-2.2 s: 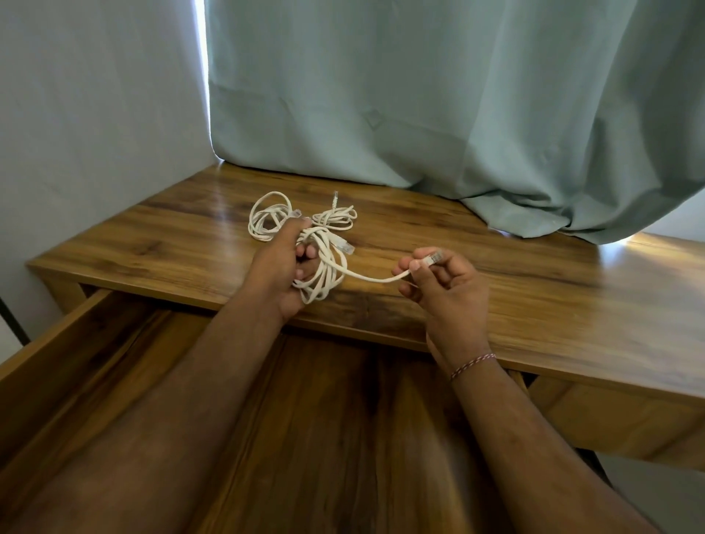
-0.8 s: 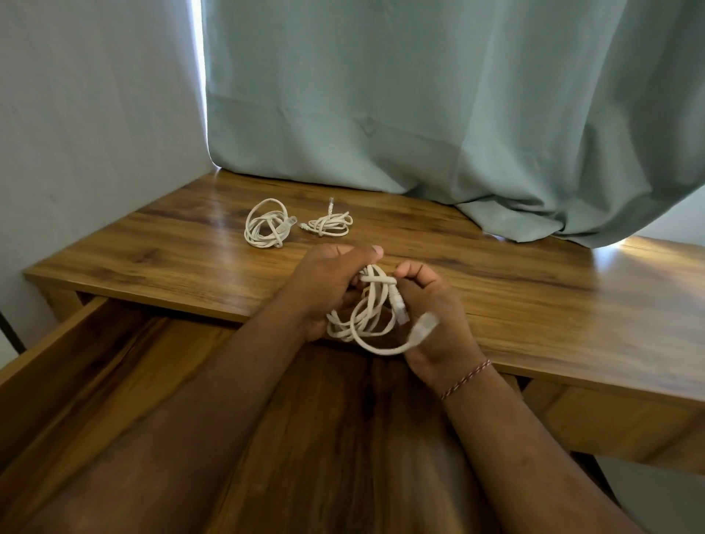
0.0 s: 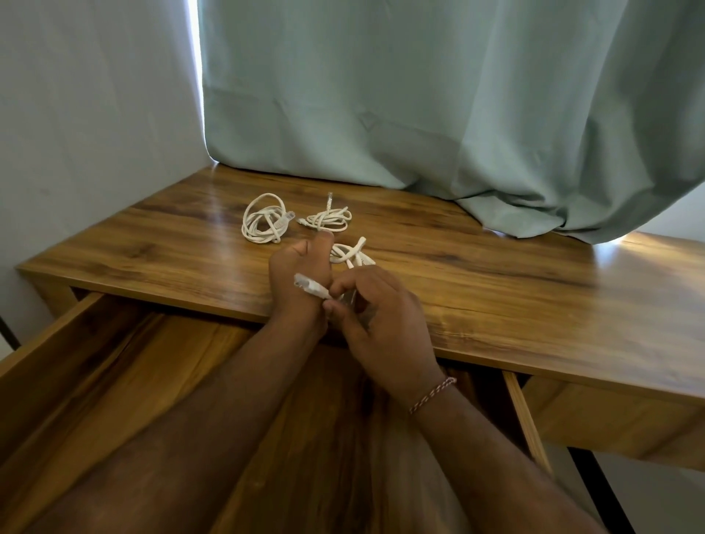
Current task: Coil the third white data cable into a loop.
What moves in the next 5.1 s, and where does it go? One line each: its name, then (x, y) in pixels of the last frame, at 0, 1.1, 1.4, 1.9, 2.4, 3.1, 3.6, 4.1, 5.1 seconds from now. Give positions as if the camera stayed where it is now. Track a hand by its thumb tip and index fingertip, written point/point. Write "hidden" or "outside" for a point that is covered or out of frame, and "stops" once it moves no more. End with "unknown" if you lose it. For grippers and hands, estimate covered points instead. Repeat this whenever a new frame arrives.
large white data cable: (349, 268) (379, 295) (360, 281) (352, 273) (373, 291) (356, 266) (356, 258) (360, 264) (373, 258)
left hand: (328, 233)/(332, 259) (368, 243)/(377, 270) (332, 231)/(350, 263) (333, 232)/(337, 270) (364, 244)/(345, 281) (342, 249)/(350, 259) (347, 250)/(355, 253) (351, 254)/(360, 252) (355, 265)/(378, 249)
right hand: (334, 300)/(338, 293) (375, 291)/(362, 274) (384, 270)/(373, 249) (332, 293)/(335, 272) (465, 251)/(456, 249) (396, 289)/(394, 282) (352, 295)/(355, 268) (346, 303)/(360, 262) (368, 270)/(361, 257)

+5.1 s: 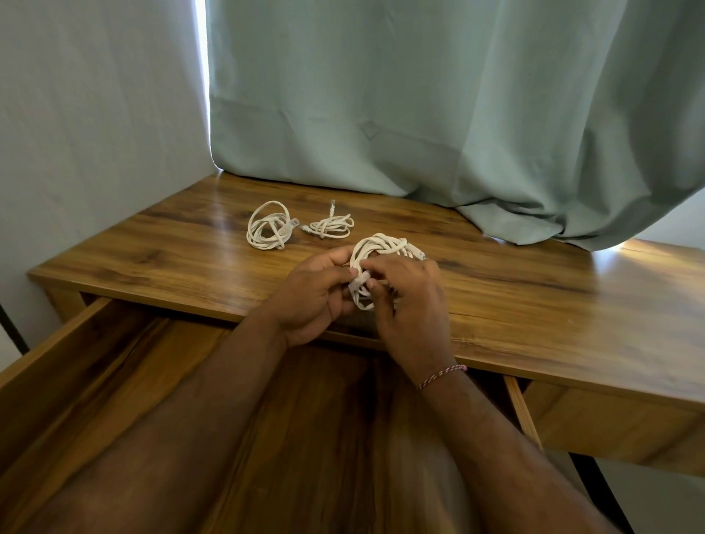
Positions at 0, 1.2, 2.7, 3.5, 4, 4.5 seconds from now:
large white data cable: (377, 264) (374, 292) (382, 307) (369, 280) (368, 296) (370, 303)
left hand: (359, 271)/(381, 255) (379, 261)/(373, 266) (364, 262)/(369, 275) (348, 242)/(347, 246) (342, 243)/(346, 241) (344, 312)/(369, 275)
right hand: (371, 276)/(365, 263) (383, 265)/(369, 280) (388, 300)/(380, 270) (394, 256)/(391, 241) (405, 254)/(404, 239) (375, 305)/(366, 288)

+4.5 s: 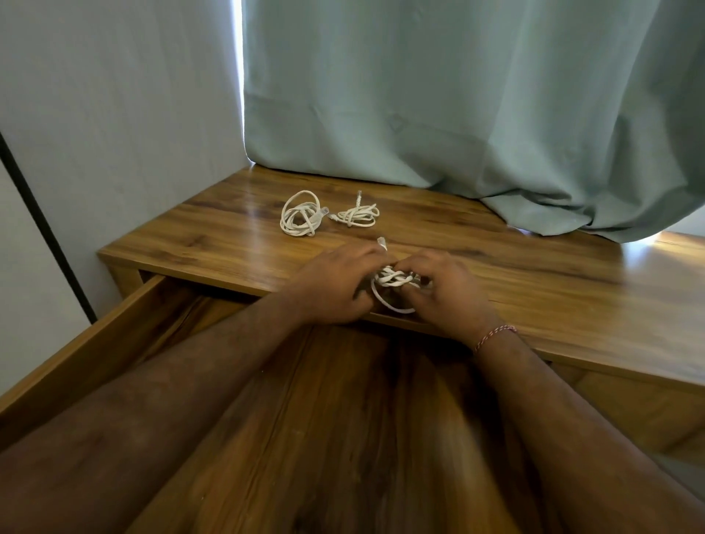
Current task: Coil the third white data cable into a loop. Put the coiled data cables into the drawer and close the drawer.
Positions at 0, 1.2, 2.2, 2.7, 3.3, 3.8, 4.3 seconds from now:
large white data cable: (395, 285) (390, 392) stops
round coiled white data cable: (303, 215) (303, 215) (301, 225) (252, 329) (250, 353) stops
small coiled white data cable: (357, 215) (357, 215) (357, 215) (357, 215) (357, 215) (357, 215) (345, 239)
left hand: (372, 292)/(395, 258) (352, 321)/(376, 305) (308, 250)/(296, 197) (266, 353)/(266, 310) (250, 313)/(253, 315) (323, 247)/(320, 234) (331, 254)/(342, 213)
right hand: (400, 286)/(393, 270) (409, 293)/(387, 287) (316, 243)/(308, 234) (282, 328)/(280, 330) (279, 295)/(280, 296) (349, 242)/(364, 212) (352, 253)/(351, 242)

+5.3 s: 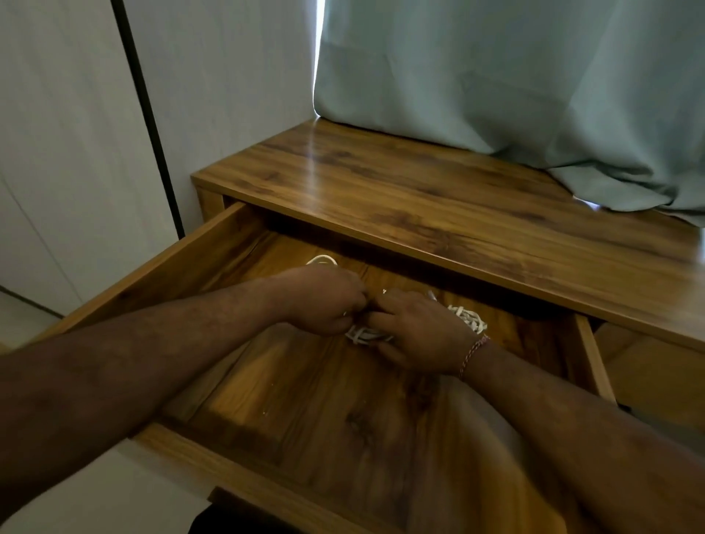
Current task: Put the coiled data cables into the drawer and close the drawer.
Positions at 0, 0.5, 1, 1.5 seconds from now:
small coiled white data cable: (366, 331) (388, 277) (388, 277) hidden
wooden desk drawer: (358, 380) (358, 380) (371, 352) (385, 295)
left hand: (356, 319)/(355, 315) (382, 249)/(382, 247) (395, 257)/(415, 238) (373, 272)/(406, 226)
right hand: (377, 342)/(371, 324) (359, 374)/(359, 363) (370, 371)/(380, 331) (412, 277)/(425, 240)

